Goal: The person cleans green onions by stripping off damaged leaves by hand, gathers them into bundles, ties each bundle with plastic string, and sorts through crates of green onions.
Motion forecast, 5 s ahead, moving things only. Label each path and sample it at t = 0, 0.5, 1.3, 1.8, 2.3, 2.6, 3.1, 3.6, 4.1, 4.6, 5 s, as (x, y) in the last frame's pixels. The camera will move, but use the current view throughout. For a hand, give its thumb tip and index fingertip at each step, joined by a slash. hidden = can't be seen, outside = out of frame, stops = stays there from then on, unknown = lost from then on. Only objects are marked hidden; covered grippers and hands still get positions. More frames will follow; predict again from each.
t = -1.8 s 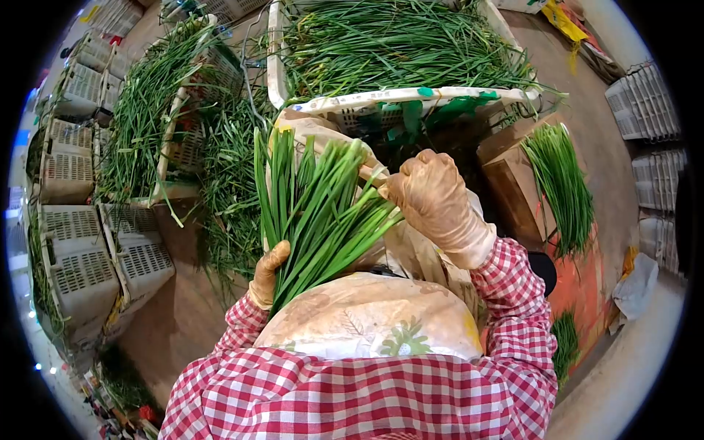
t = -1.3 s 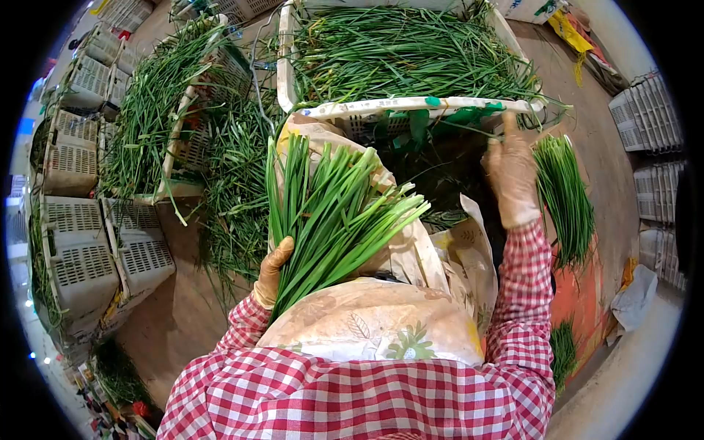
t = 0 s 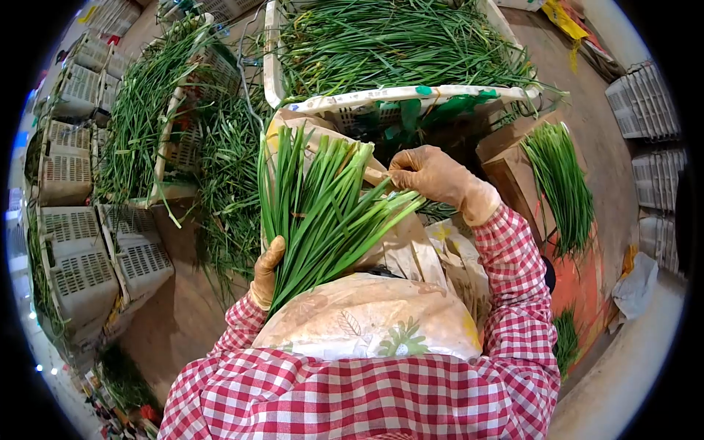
left hand: (277, 238)/(305, 226) (273, 236)/(299, 219) (295, 237)/(295, 203) (288, 237)/(289, 203) (289, 231)/(311, 222) (287, 222)/(309, 215) (283, 223)/(305, 211) (271, 197)/(309, 189) (233, 215)/(299, 194) (242, 226)/(304, 195) (265, 235)/(301, 201)
right hand: (386, 178)/(386, 179) (467, 118)/(485, 107) (384, 187)/(390, 176) (455, 278)/(444, 279) (390, 190)/(391, 174) (421, 153)/(430, 149) (394, 155)/(398, 135) (331, 302)/(344, 295) (464, 158)/(462, 149) (376, 199)/(375, 192) (508, 128)/(481, 130)

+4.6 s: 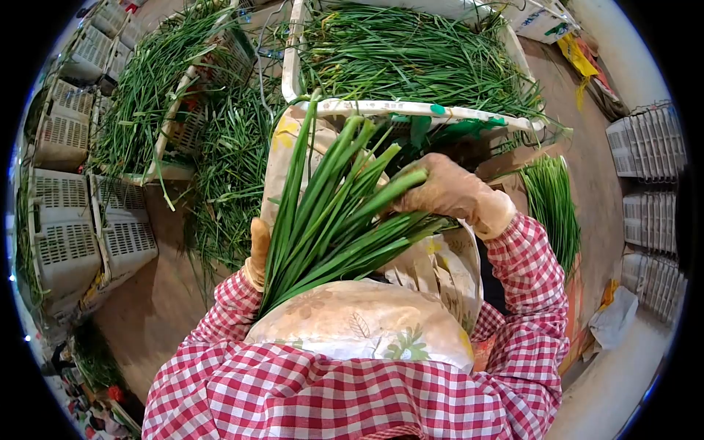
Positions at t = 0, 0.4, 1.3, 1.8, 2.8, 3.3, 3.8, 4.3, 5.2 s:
bunch of green onions: (332, 220) (327, 224) (358, 223) (351, 223) (346, 220) (348, 221) (352, 223) (345, 221) (342, 223)
left hand: (252, 218)/(314, 195) (272, 231)/(309, 200) (316, 233)/(338, 224) (306, 221)/(332, 221) (295, 215)/(320, 217) (296, 218)/(324, 216) (303, 227)/(329, 222) (294, 217)/(317, 219) (296, 219)/(319, 216)
right hand: (390, 209)/(387, 202) (522, 160)/(496, 158) (418, 119)/(419, 124) (413, 154)/(406, 146) (551, 125)/(545, 122) (420, 167)/(424, 172) (400, 172)/(408, 174) (515, 141)/(520, 143) (404, 186)/(392, 169)

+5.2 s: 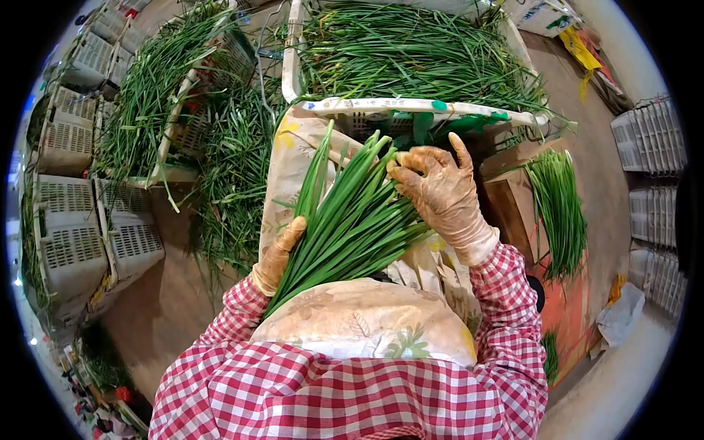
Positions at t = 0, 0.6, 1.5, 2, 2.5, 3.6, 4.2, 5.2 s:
bunch of green onions: (343, 222) (349, 218) (339, 210) (340, 213) (347, 216) (356, 209) (418, 224) (355, 206)
left hand: (297, 218)/(321, 216) (297, 218)/(323, 217) (291, 211)/(315, 204) (299, 217)/(329, 213) (310, 225)/(329, 211) (331, 215)/(346, 196) (346, 206)/(376, 194) (320, 211)/(346, 209)
right hand: (405, 184)/(392, 167) (493, 141)/(488, 126) (469, 151)/(474, 136) (357, 203)/(367, 201) (412, 192)/(384, 201) (421, 188)/(399, 188) (447, 169)/(392, 145) (373, 237)/(380, 230)

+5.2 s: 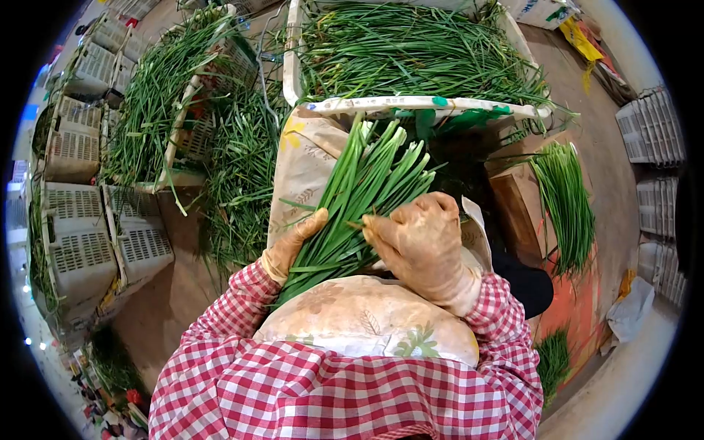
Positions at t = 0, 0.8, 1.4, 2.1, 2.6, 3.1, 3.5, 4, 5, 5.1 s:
bunch of green onions: (357, 203) (365, 205) (369, 201) (374, 211) (349, 209) (357, 205) (352, 209) (352, 206) (336, 205) (339, 205)
left hand: (322, 210)/(349, 208) (320, 226)/(329, 212) (324, 230)/(335, 213) (334, 227)/(353, 218) (314, 208)/(343, 204) (277, 192)/(338, 194) (265, 204)/(329, 191) (264, 211)/(322, 189) (249, 201)/(308, 171) (253, 199)/(314, 173)
right hand: (374, 233)/(380, 226) (464, 164)/(461, 151) (550, 112)/(557, 102) (465, 120)/(460, 112) (362, 209)/(378, 185) (388, 315)/(389, 302) (439, 213)/(445, 194) (397, 323)/(392, 321) (353, 290)/(357, 286) (361, 310)/(364, 304)

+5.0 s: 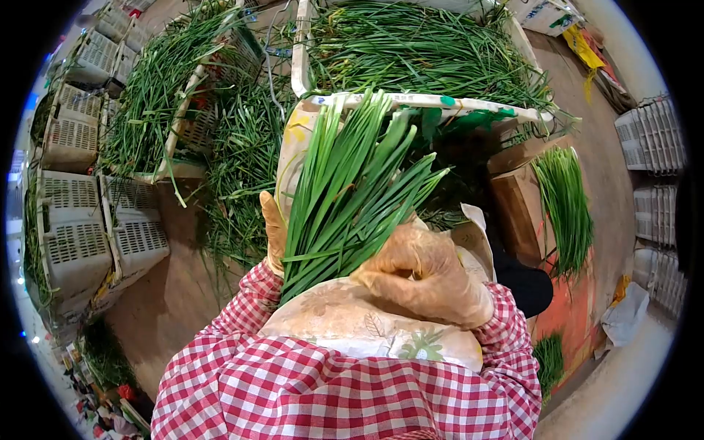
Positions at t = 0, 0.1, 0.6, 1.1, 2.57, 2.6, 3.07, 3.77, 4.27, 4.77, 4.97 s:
bunch of green onions: (347, 198) (349, 198) (341, 189) (342, 199) (340, 192) (341, 192) (341, 187) (340, 189) (346, 186) (288, 183) (289, 200)
left hand: (257, 190)/(318, 163) (261, 189)/(324, 165) (259, 190)/(326, 164) (258, 180)/(317, 161) (264, 185)/(326, 168) (264, 185)/(325, 169) (256, 189)/(321, 168) (249, 200)/(308, 173) (247, 200)/(308, 174) (220, 212)/(272, 182) (223, 217)/(272, 188)
right hand: (369, 283)/(372, 278) (377, 303)/(380, 297) (371, 207)/(378, 179) (422, 316)/(412, 306) (437, 240)/(434, 241) (443, 215)/(443, 217) (357, 223)/(372, 240) (488, 202)/(477, 213) (480, 184)/(455, 181) (537, 155)/(522, 151) (435, 156)/(424, 177)

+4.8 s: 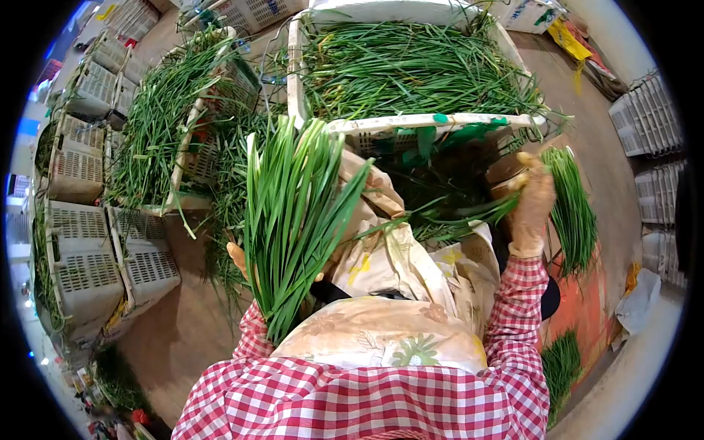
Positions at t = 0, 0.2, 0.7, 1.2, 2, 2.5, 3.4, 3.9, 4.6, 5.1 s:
bunch of green onions: (292, 214) (294, 229) (296, 230) (297, 230) (301, 216) (306, 208) (340, 211) (402, 220) (440, 234) (444, 242)
left hand: (228, 245)/(276, 215) (232, 249)/(276, 219) (233, 244)/(273, 214) (238, 242)/(293, 212) (241, 238)/(300, 212) (249, 230)/(300, 205) (308, 260)/(332, 205) (359, 255)/(359, 223) (394, 227)/(407, 231) (218, 200)/(201, 186)
right hand: (530, 163)/(515, 161) (430, 176)/(421, 198) (377, 152)/(367, 164) (557, 158)/(546, 154) (375, 138)/(372, 153) (371, 139)/(369, 151) (453, 144)/(407, 135) (464, 165)/(433, 151) (491, 187)/(465, 163) (540, 169)/(523, 152)

